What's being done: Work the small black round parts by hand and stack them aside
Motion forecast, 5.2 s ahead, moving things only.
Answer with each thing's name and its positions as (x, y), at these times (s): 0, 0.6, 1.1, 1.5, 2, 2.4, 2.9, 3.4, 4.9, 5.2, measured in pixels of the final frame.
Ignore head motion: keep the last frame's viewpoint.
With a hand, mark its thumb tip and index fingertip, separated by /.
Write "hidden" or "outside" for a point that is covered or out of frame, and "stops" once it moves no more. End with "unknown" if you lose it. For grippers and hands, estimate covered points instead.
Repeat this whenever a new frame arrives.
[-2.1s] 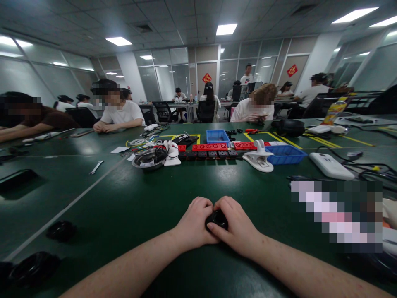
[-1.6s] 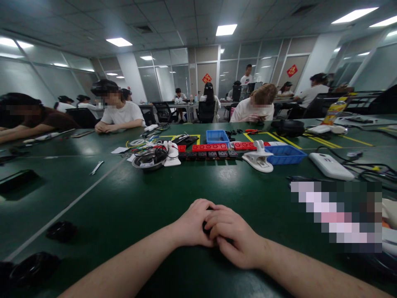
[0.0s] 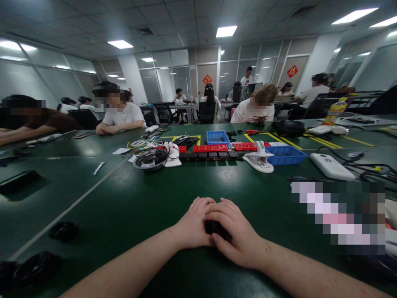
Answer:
left hand: (218, 241)/(222, 211) (218, 235)/(219, 216) (215, 242)/(221, 223) (224, 244)/(219, 212) (217, 239)/(220, 221) (218, 246)/(224, 220) (224, 246)/(222, 215) (216, 241)/(220, 222) (216, 245)/(218, 225) (217, 247)/(224, 221)
right hand: (215, 237)/(206, 221) (217, 225)/(212, 217) (225, 244)/(212, 247) (209, 227)/(212, 212) (221, 231)/(210, 224) (221, 243)/(207, 240) (210, 225)/(214, 217) (222, 236)/(210, 235) (218, 232)/(213, 228) (223, 241)/(213, 248)

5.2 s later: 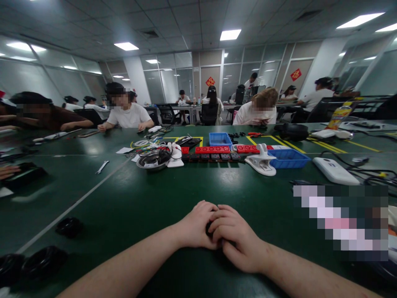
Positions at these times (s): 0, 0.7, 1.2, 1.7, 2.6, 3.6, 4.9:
left hand: (219, 248)/(226, 222) (227, 249)/(223, 216) (220, 243)/(221, 224) stops
right hand: (225, 242)/(215, 248) (216, 229)/(214, 218) (222, 231)/(215, 229) (222, 233)/(211, 231) (223, 234)/(214, 233) (214, 226)/(216, 218) (215, 229)/(215, 219)

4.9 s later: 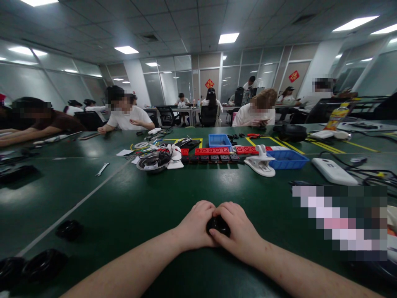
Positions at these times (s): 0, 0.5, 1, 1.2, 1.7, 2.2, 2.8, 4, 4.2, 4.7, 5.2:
left hand: (220, 242)/(220, 221) (216, 247)/(223, 225) (223, 256)/(225, 216) (225, 254)/(224, 215) (218, 243)/(221, 229) (220, 252)/(226, 216) (222, 244)/(221, 222) (223, 246)/(220, 221) (220, 242)/(222, 221) (220, 244)/(225, 227) (226, 250)/(224, 217)
right hand: (215, 230)/(214, 221) (224, 242)/(213, 245) (214, 236)/(213, 209) (213, 233)/(213, 218) (226, 241)/(215, 240) (220, 239)/(209, 226) (216, 230)/(213, 223) (215, 228)/(217, 221) (217, 229)/(214, 220) (227, 245)/(213, 245) (213, 228)/(215, 218)

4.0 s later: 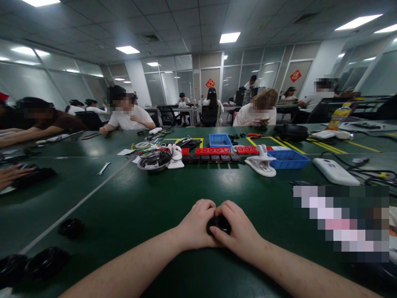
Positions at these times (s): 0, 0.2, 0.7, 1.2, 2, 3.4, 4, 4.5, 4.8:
left hand: (223, 245)/(220, 221) (220, 242)/(222, 220) (220, 243)/(225, 226) (226, 249)/(224, 216) (219, 247)/(225, 215) (217, 252)/(226, 227) (226, 254)/(226, 212) (221, 245)/(223, 223) (217, 245)/(224, 226)
right hand: (215, 228)/(217, 221) (217, 228)/(214, 219) (227, 244)/(213, 244) (213, 227)/(215, 217) (222, 238)/(210, 224) (225, 251)/(214, 254) (212, 229)/(215, 215) (215, 230)/(216, 223) (226, 240)/(213, 236)

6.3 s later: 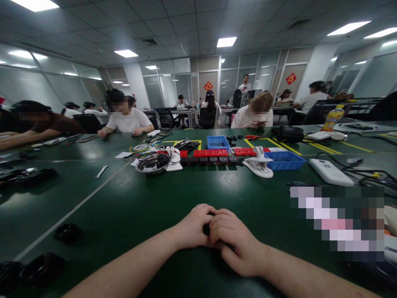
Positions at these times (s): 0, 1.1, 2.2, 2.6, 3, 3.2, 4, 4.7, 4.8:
left hand: (216, 246)/(218, 233) (222, 247)/(222, 224) (227, 257)/(223, 217) (224, 251)/(224, 225) (218, 254)/(223, 230) (222, 255)/(225, 232) (219, 245)/(220, 221) (220, 247)/(222, 214) (222, 250)/(222, 212)
right hand: (224, 246)/(214, 249) (215, 232)/(213, 226) (212, 231)/(214, 221) (212, 231)/(217, 227) (224, 247)/(214, 250) (223, 253)/(214, 260) (213, 230)/(215, 220) (219, 236)/(210, 218) (218, 229)/(213, 212)

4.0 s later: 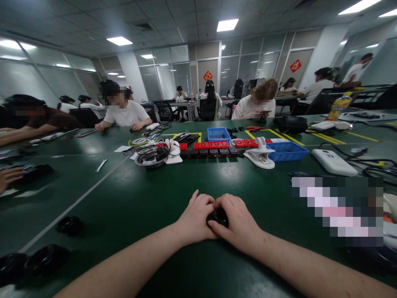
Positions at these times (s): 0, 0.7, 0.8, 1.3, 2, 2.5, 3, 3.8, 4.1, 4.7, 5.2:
small black round part: (218, 218) (218, 218) (220, 217) (218, 219) (218, 219) (221, 219) (219, 222) (223, 228) (220, 224) (216, 228) (220, 224)
left hand: (220, 235)/(221, 212) (221, 237)/(223, 205) (223, 240)/(223, 203) (220, 232)/(218, 212) (221, 235)/(222, 214) (228, 241)/(220, 209) (221, 234)/(221, 217) (233, 252)/(224, 211) (226, 237)/(219, 223) (219, 240)/(218, 229) (227, 243)/(220, 221)
right hand: (214, 221)/(216, 211) (220, 226)/(211, 209) (219, 220)/(214, 203) (212, 220)/(215, 213) (225, 228)/(216, 226) (213, 218)/(223, 210) (219, 225)/(213, 216) (215, 223)/(219, 209) (216, 227)/(215, 220) (222, 242)/(209, 242) (214, 227)/(221, 221)

